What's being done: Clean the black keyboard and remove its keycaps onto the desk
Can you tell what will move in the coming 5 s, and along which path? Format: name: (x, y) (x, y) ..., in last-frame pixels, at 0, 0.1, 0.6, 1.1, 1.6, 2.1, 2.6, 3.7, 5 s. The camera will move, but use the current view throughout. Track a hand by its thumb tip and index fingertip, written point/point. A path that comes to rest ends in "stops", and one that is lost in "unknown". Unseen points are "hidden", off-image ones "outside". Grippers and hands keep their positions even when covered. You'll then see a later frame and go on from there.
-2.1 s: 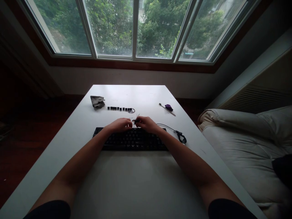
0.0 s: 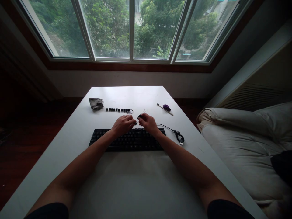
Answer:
wire keycap puller with black handle: (141, 117) (141, 117) (140, 118) (139, 118) (138, 120) (140, 119) (142, 116) (146, 113) (146, 114)
black keycap: (136, 123) (135, 123) (136, 124) (137, 126) (136, 127) (137, 125) (131, 117) (133, 111) (133, 111)
left hand: (134, 125)/(135, 123) (134, 125)/(135, 123) (133, 126)/(136, 126) (133, 128)/(136, 128) (135, 131)/(136, 129) (137, 128)/(137, 125) (132, 118)/(133, 116) (134, 110)/(133, 109) (133, 111)/(133, 109)
right hand: (139, 119)/(139, 119) (139, 119)/(140, 119) (138, 120)/(140, 120) (137, 121)/(139, 122) (137, 122)/(140, 124) (138, 122)/(139, 122) (140, 118)/(142, 119) (145, 115)/(146, 116) (144, 115)/(146, 116)

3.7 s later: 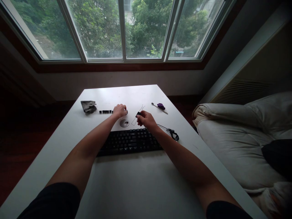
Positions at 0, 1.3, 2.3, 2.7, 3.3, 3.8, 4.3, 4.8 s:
wire keycap puller with black handle: (138, 114) (138, 115) (132, 120) (130, 122) (130, 125) (132, 124) (134, 120) (135, 120)
left hand: (127, 111)/(126, 110) (126, 112)/(127, 110) (127, 123)/(128, 122) (127, 129)/(128, 130) (127, 130)/(127, 131) (128, 132)/(130, 131) (130, 130)/(131, 128) (131, 128)/(131, 125)
right hand: (137, 116)/(138, 117) (136, 116)/(138, 117) (132, 122)/(132, 122) (131, 124)/(130, 124) (132, 129)/(130, 128) (133, 128)/(132, 127) (133, 124)/(134, 123) (133, 123)/(134, 122)

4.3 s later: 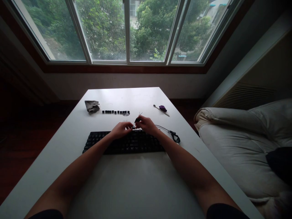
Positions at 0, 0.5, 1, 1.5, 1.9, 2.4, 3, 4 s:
wire keycap puller with black handle: (137, 120) (138, 120) (139, 119) (140, 119) (151, 121) (155, 122) (154, 122) (144, 123)
black keycap: (134, 128) (133, 127) (135, 126) (135, 128) (132, 117) (133, 111) stops
left hand: (132, 130)/(134, 128) (133, 128)/(134, 126) (134, 129)/(135, 127) (135, 130)/(137, 128) (132, 118)/(134, 117) (134, 112)/(134, 111) (134, 113)/(134, 111) (131, 121)/(131, 119)
right hand: (136, 124)/(136, 123) (136, 123)/(137, 123) (136, 121)/(138, 121) (137, 122)/(138, 122) (150, 120)/(151, 122) (156, 121)/(156, 122) (154, 122)/(155, 123) (144, 124)/(144, 123)

